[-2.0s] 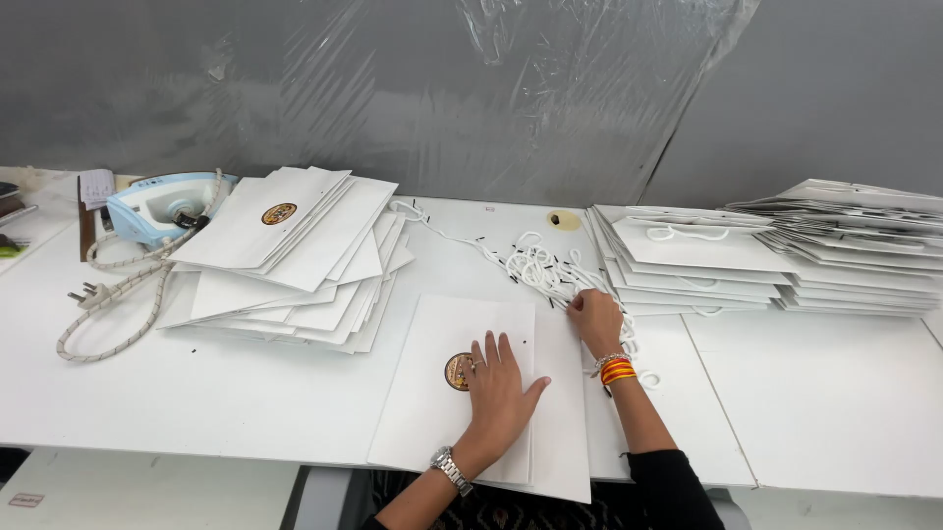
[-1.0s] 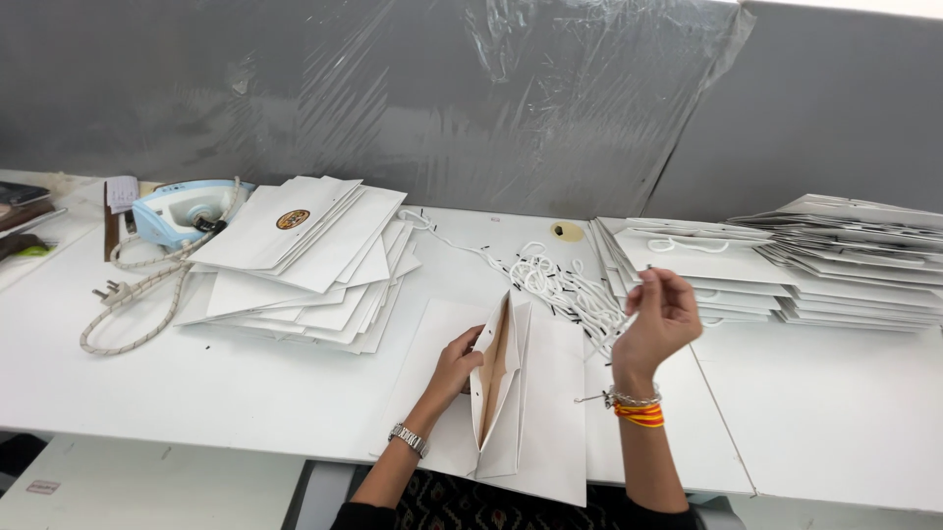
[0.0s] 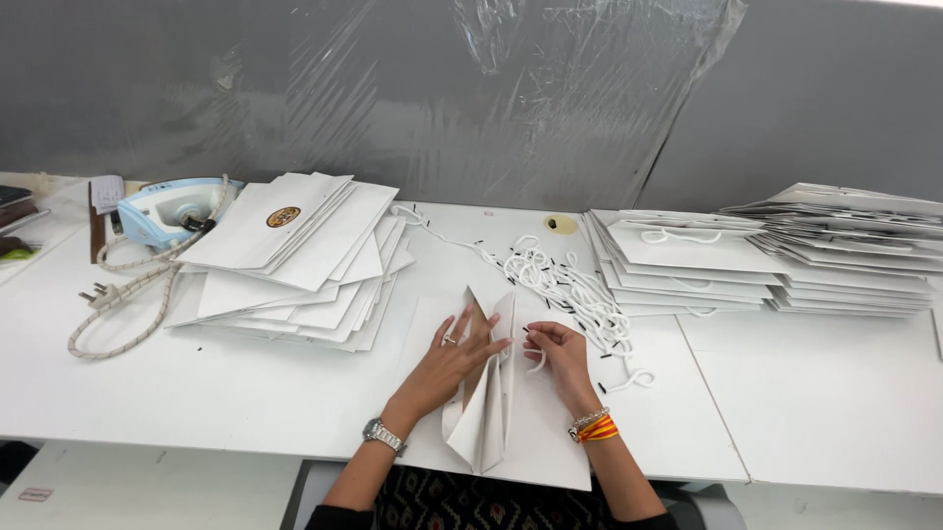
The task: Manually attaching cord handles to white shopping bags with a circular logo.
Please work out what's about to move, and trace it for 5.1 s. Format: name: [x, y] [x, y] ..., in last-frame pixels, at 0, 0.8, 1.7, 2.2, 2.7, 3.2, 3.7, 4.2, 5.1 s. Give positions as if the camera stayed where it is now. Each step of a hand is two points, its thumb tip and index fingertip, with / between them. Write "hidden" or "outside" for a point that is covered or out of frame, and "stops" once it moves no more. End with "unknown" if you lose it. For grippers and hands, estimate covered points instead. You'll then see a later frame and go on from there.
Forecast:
white paper bag with round logo: [492, 392] [500, 390] [496, 387] [495, 391] [497, 380] stops
white cord handle with black tips: [539, 359] [499, 336] [496, 330] [507, 322] [568, 338] [530, 362] [514, 356] [516, 349] [513, 347]
left hand: [447, 365]/[505, 334] [461, 330]/[465, 325] [463, 328]/[463, 332] [459, 328]/[460, 331] [463, 344]/[467, 345] [462, 364]/[465, 334] [463, 371]/[478, 358] [482, 376]/[481, 372] [474, 368]/[474, 367]
right hand: [535, 331]/[530, 327] [484, 327]/[481, 322] [478, 325]/[475, 313] [507, 324]/[507, 319] [647, 356]/[652, 358] [582, 387]/[581, 407] [503, 372]/[494, 369] [493, 378]/[492, 373] [491, 374]/[486, 376]

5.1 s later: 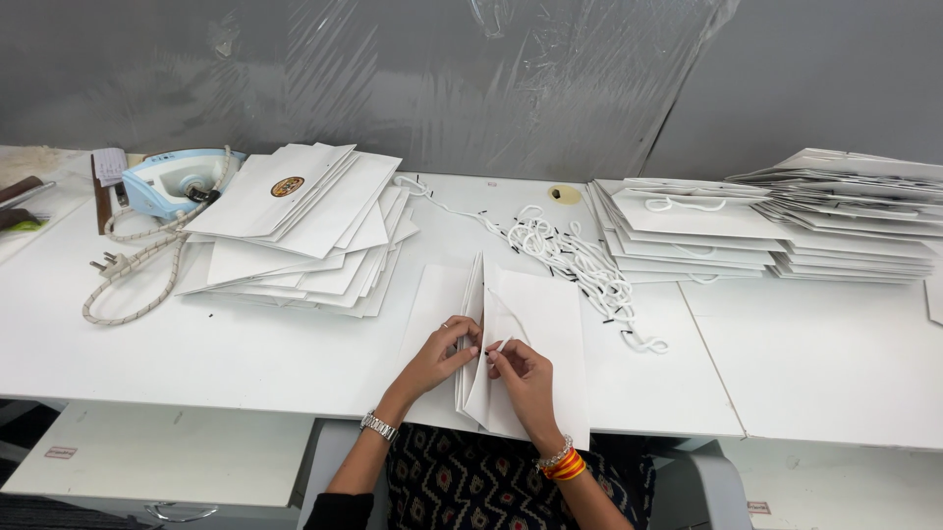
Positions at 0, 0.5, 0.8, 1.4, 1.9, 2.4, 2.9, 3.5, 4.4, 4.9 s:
white paper bag with round logo: [497, 353] [495, 351] [498, 352] [496, 347] [497, 350] [505, 376] [485, 393] [488, 391] [482, 387] [480, 388]
white cord handle with black tips: [514, 327] [513, 324] [513, 323] [544, 342] [553, 333] [550, 379] [387, 369] [374, 371] stops
white cord handle with black tips: hidden hidden hidden hidden hidden hidden [613, 323] [611, 301] [498, 305] [496, 307]
left hand: [475, 347]/[475, 347] [475, 346]/[475, 352] [465, 342]/[463, 350] [464, 320]/[471, 347] [480, 345]/[466, 300] [462, 338]/[499, 305] [466, 355]/[481, 368] [453, 343]/[429, 316] [441, 330]/[444, 329] [441, 332]/[447, 332]
right hand: [492, 354]/[487, 356] [496, 350]/[490, 351] [493, 352]/[487, 353] [567, 339]/[551, 354] [568, 343]/[567, 335] [636, 352]/[629, 342] [617, 335]/[612, 323] [614, 297]/[615, 293] [460, 323]/[461, 327] [454, 328]/[452, 324]

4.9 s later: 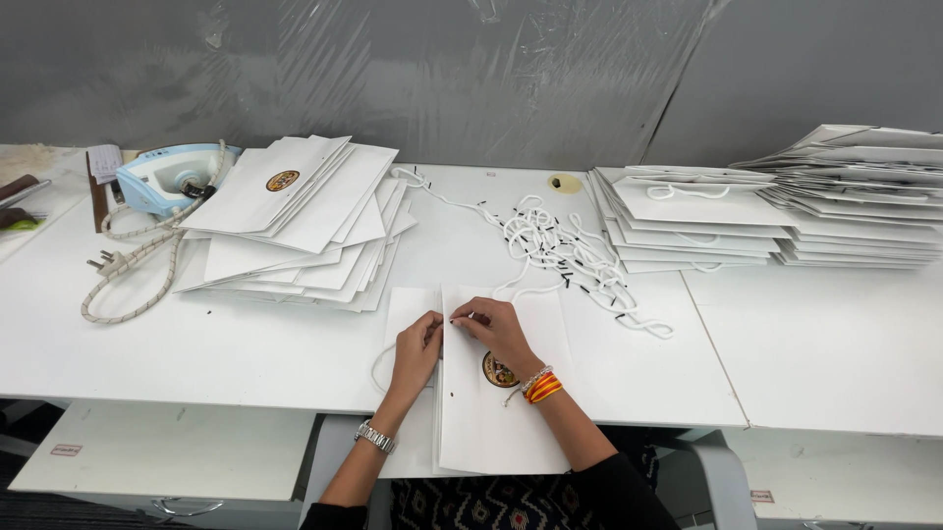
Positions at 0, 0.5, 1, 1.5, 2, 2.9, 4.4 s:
white paper bag with round logo: [483, 381] [485, 382] [489, 382] [490, 383] [488, 387] [484, 389] [505, 359]
white cord handle with black tips: [376, 364] [377, 364] [376, 365] [374, 366] [375, 361] [374, 360] [403, 344]
white cord handle with black tips: [498, 299] [496, 292] [541, 300] [524, 321] [518, 322] [480, 352] [499, 330]
white cord handle with black tips: [539, 290] [526, 313] stops
left hand: [442, 326]/[448, 325] [437, 321]/[447, 327] [430, 333]/[443, 322] [452, 360]/[456, 356] [446, 402]/[460, 378] [450, 411]/[465, 381] [485, 372]/[490, 349]
right hand: [455, 322]/[453, 318] [489, 296]/[494, 294] [616, 282]/[608, 289] [547, 304]/[556, 300] [572, 289]/[570, 284] [471, 380]/[472, 378] [499, 360]/[497, 358]

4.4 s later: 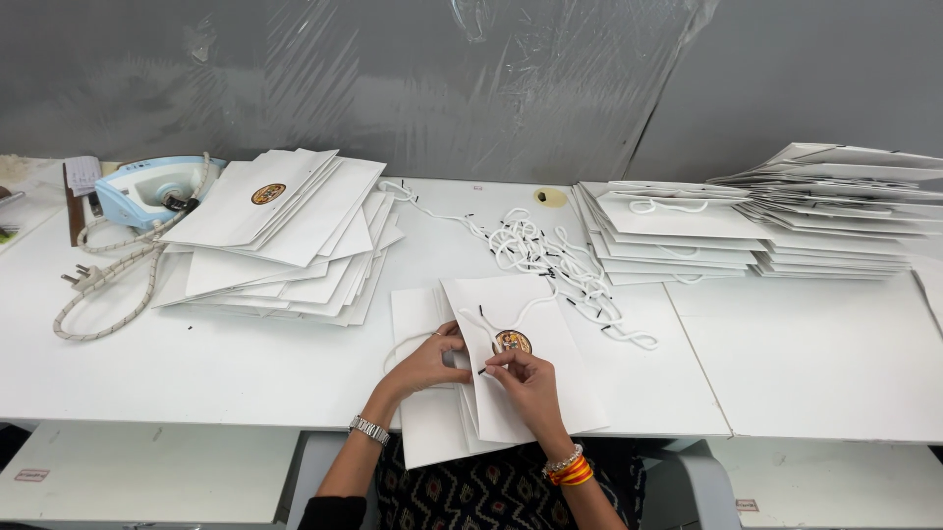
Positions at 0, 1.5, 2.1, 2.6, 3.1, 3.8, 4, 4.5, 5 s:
white paper bag with round logo: [494, 368] [498, 375] [494, 374] [493, 377] [494, 371] [446, 382] [455, 362] [631, 188] [679, 205]
white cord handle with black tips: [392, 353] [398, 351] [394, 355] [391, 363] [377, 365] [338, 335] [336, 335] hidden hidden
white cord handle with black tips: [488, 339] [494, 350] [520, 354] [474, 340] [481, 342] [473, 347] [476, 335] [621, 151] [664, 182]
left hand: [474, 381]/[479, 358] [456, 398]/[450, 395] [469, 367]/[455, 385] [462, 357]/[467, 358] [459, 356]/[455, 337] [430, 335]/[439, 339] [420, 327]/[431, 335] [395, 313]/[411, 301] [388, 314]/[407, 308]
right hand: [488, 369]/[486, 367] [481, 381]/[481, 378] [536, 361]/[548, 358] [543, 373]/[573, 353] [536, 315]/[532, 286] [542, 320]/[543, 337] [549, 339]/[545, 335] [692, 211]/[685, 202] [708, 235]/[709, 238]

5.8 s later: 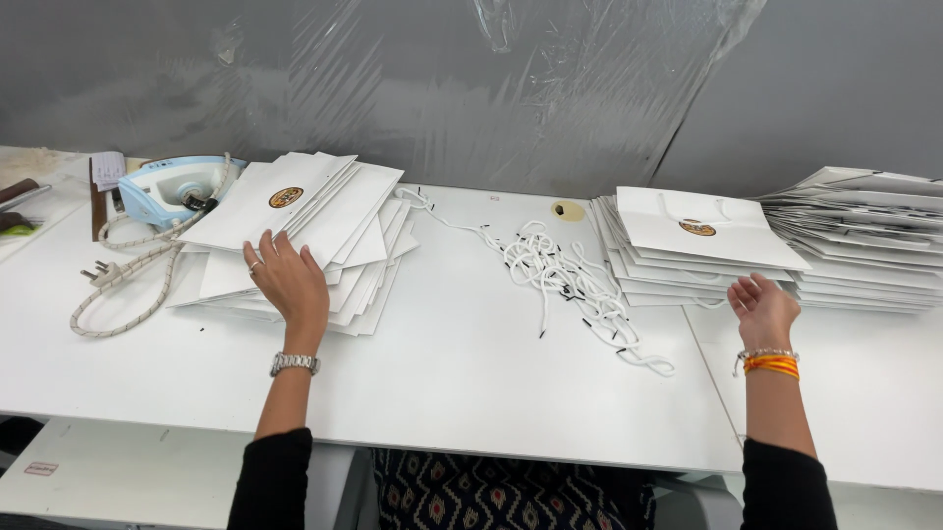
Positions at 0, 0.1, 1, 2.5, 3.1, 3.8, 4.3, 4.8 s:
white paper bag with round logo: [270, 202] [270, 202] [277, 200] [474, 389] [499, 393] [515, 400] stops
white cord handle with black tips: [544, 306] [544, 306] [552, 313] [547, 328] [552, 336] [605, 358] [549, 366] [571, 383]
left hand: [306, 252]/[285, 237] [300, 237]/[277, 223] [248, 223]/[248, 221] [420, 340]/[441, 338] [465, 334]/[469, 337] [471, 329]/[490, 324] [484, 333]/[479, 315] [487, 334]/[495, 327]
right hand: [762, 279]/[756, 280] [764, 293]/[754, 291] [554, 342]/[541, 328] [523, 365]/[513, 365] [516, 341]/[511, 341] [572, 303]/[567, 300] [502, 321]/[497, 323] [506, 330]/[505, 324]

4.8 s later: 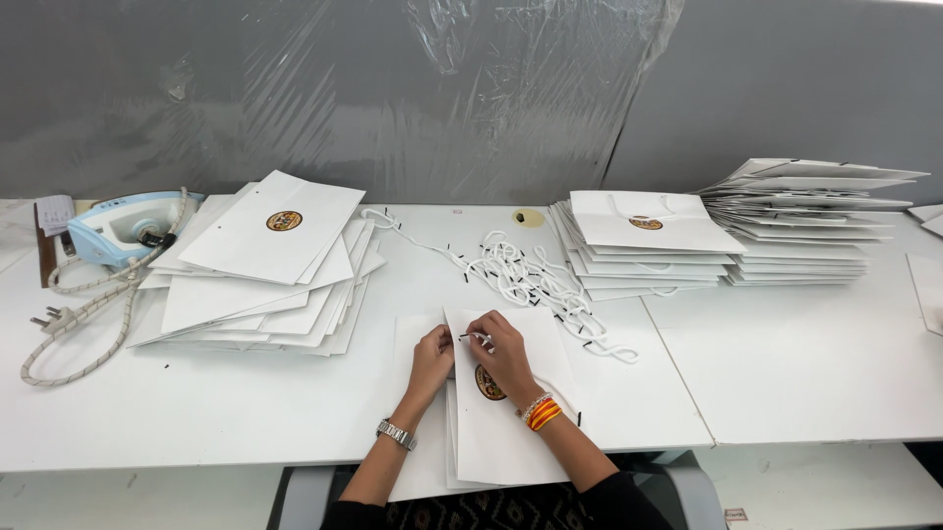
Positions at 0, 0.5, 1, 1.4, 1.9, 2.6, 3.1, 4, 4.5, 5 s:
white cord handle with black tips: [539, 381] [539, 381] [538, 382] [531, 378] [514, 356] [522, 317] [554, 327] [494, 360] [495, 363] [511, 362]
left hand: [455, 343]/[463, 336] [454, 343]/[461, 339] [452, 344]/[459, 342] [444, 336]/[450, 337] [444, 326]/[452, 331] [480, 399]/[471, 365] [464, 397]/[464, 372] [462, 415]/[473, 399] [463, 416]/[471, 407] [458, 410]/[465, 413]
right hand: [473, 337]/[470, 332] [472, 337]/[470, 333] [469, 341]/[465, 329] [471, 338]/[471, 333] [488, 326]/[484, 328] [580, 299]/[575, 298] [651, 317]/[645, 307] [473, 398]/[474, 388] [467, 402]/[469, 394] [488, 385]/[479, 385]

